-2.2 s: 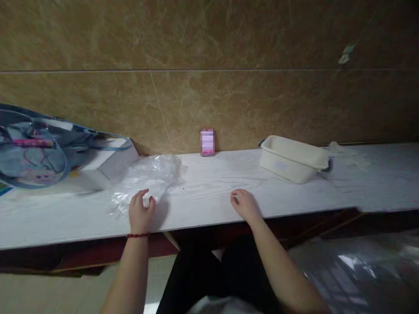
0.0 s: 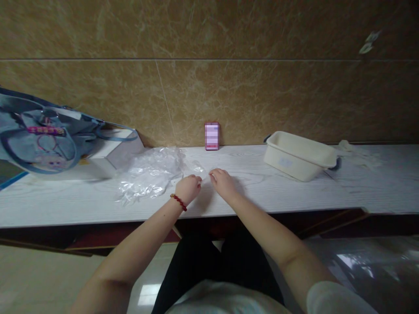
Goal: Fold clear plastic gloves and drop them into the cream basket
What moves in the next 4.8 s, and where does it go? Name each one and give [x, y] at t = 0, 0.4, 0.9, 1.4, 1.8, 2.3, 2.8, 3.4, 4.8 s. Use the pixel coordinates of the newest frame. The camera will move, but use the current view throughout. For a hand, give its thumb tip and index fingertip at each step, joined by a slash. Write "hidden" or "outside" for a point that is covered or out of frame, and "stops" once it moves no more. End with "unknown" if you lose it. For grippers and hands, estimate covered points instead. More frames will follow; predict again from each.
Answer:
clear plastic glove: [192, 171] [200, 155] [209, 155] [217, 174] [218, 178] [218, 181] stops
left hand: [199, 185]/[200, 184] [192, 145]/[191, 145] [199, 149]/[197, 144] [203, 189]/[207, 184] [203, 177]/[202, 170] [201, 178]/[201, 174] [199, 174]/[199, 173] [205, 178]/[204, 173] [204, 173]/[204, 173]
right hand: [212, 177]/[208, 176] [212, 142]/[212, 142] [223, 146]/[220, 145] [228, 188]/[223, 189] [232, 192]/[227, 192] [233, 194]/[227, 192] [234, 194]/[229, 191] [238, 190]/[233, 188] [240, 190]/[235, 187]

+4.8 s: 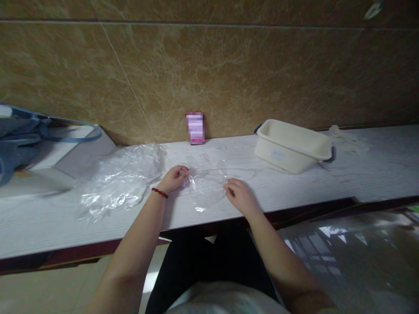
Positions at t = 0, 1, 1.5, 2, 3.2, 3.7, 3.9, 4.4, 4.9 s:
left hand: [188, 173]/[188, 173] [178, 176]/[181, 171] [188, 186]/[189, 173] [200, 189]/[201, 176] [204, 174]/[207, 174] [201, 176]/[206, 168] [209, 190]/[210, 174] [204, 199]/[205, 181] [206, 224]/[209, 208]
right hand: [229, 190]/[223, 187] [231, 191]/[224, 187] [238, 189]/[225, 185] [222, 162]/[224, 160] [222, 181]/[216, 175] [217, 180]/[214, 171] [210, 186]/[209, 172] [217, 183]/[216, 170] [221, 185]/[216, 174]

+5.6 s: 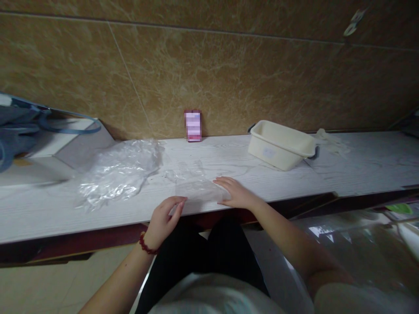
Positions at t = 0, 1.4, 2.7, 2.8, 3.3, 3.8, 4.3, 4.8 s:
clear plastic glove: [196, 188] [191, 198] [195, 176] [196, 176] [197, 173] [195, 175] [194, 178] [196, 178]
left hand: [182, 205]/[186, 201] [172, 217]/[177, 214] [180, 173]/[183, 167] [181, 172]/[183, 171] [183, 174]/[185, 165] [183, 176]/[184, 166] [182, 180]/[183, 169] [184, 181]/[182, 171]
right hand: [220, 204]/[214, 182] [214, 205]/[205, 202] [207, 171]/[210, 165] [208, 171]/[210, 165] [210, 168]/[211, 164] [201, 178]/[208, 171] [206, 187]/[205, 178] [207, 188]/[206, 179]

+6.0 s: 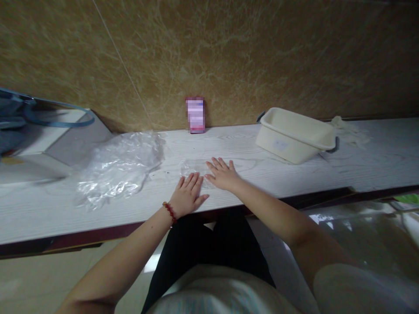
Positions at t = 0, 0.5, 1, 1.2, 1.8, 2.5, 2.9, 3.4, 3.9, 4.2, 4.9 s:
clear plastic glove: [197, 172] [200, 173] [209, 172] [202, 169] [199, 171] [201, 158] [201, 160] [205, 158] [203, 159] [204, 159] [203, 156]
left hand: [206, 196]/[203, 179] [199, 190]/[202, 190] [195, 181]/[197, 180] [186, 167]/[193, 167] [190, 166]/[196, 162] [192, 159]/[194, 151] [192, 157]/[192, 156] [193, 155]/[190, 156] [199, 154]/[192, 147] [195, 150]/[194, 155] [187, 146]/[190, 154]
right hand: [206, 175]/[207, 163] [227, 169]/[225, 164] [227, 171]/[225, 168] [219, 171]/[220, 161] [209, 164]/[209, 164] [211, 154]/[208, 152] [212, 155]/[212, 155] [216, 146]/[212, 146] [210, 148]/[209, 154] [212, 146]/[210, 154] [214, 144]/[212, 150]

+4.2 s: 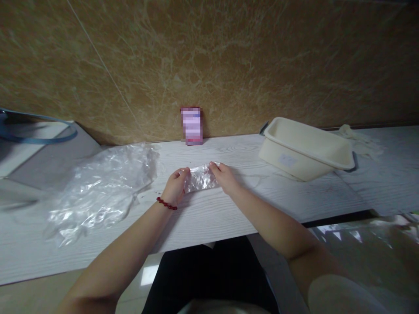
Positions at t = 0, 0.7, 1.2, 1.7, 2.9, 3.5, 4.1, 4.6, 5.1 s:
clear plastic glove: [201, 178] [199, 175] [200, 176] [204, 167] [288, 120] hidden hidden hidden hidden
left hand: [191, 168]/[190, 172] [181, 164]/[185, 173] [180, 162]/[189, 172] [196, 170]/[199, 166] [200, 175]/[200, 166] [202, 175]/[203, 170] [203, 176]/[205, 172] [205, 178]/[207, 175] [167, 175]/[171, 171]
right hand: [210, 163]/[208, 170] [212, 161]/[210, 166] [215, 160]/[214, 167] [215, 161]/[213, 162] [294, 117]/[297, 114] unknown

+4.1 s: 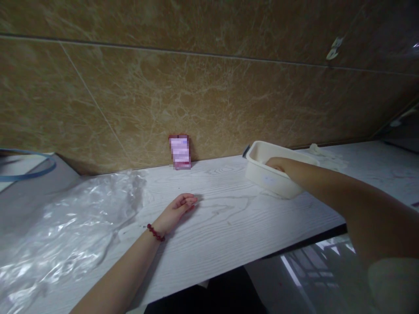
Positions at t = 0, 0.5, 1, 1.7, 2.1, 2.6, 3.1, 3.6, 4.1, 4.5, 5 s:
clear plastic glove: hidden hidden hidden [91, 196] [93, 176] [160, 222] [185, 221] [180, 217] stops
left hand: [192, 202]/[193, 198] [193, 205]/[195, 201] [153, 206]/[158, 200] [86, 171]/[93, 170] [95, 150]/[101, 154] [152, 183]/[158, 182] [163, 195]/[173, 198] [188, 233]/[187, 216] [198, 261]/[200, 236] [193, 273]/[199, 243] [196, 267]/[196, 239]

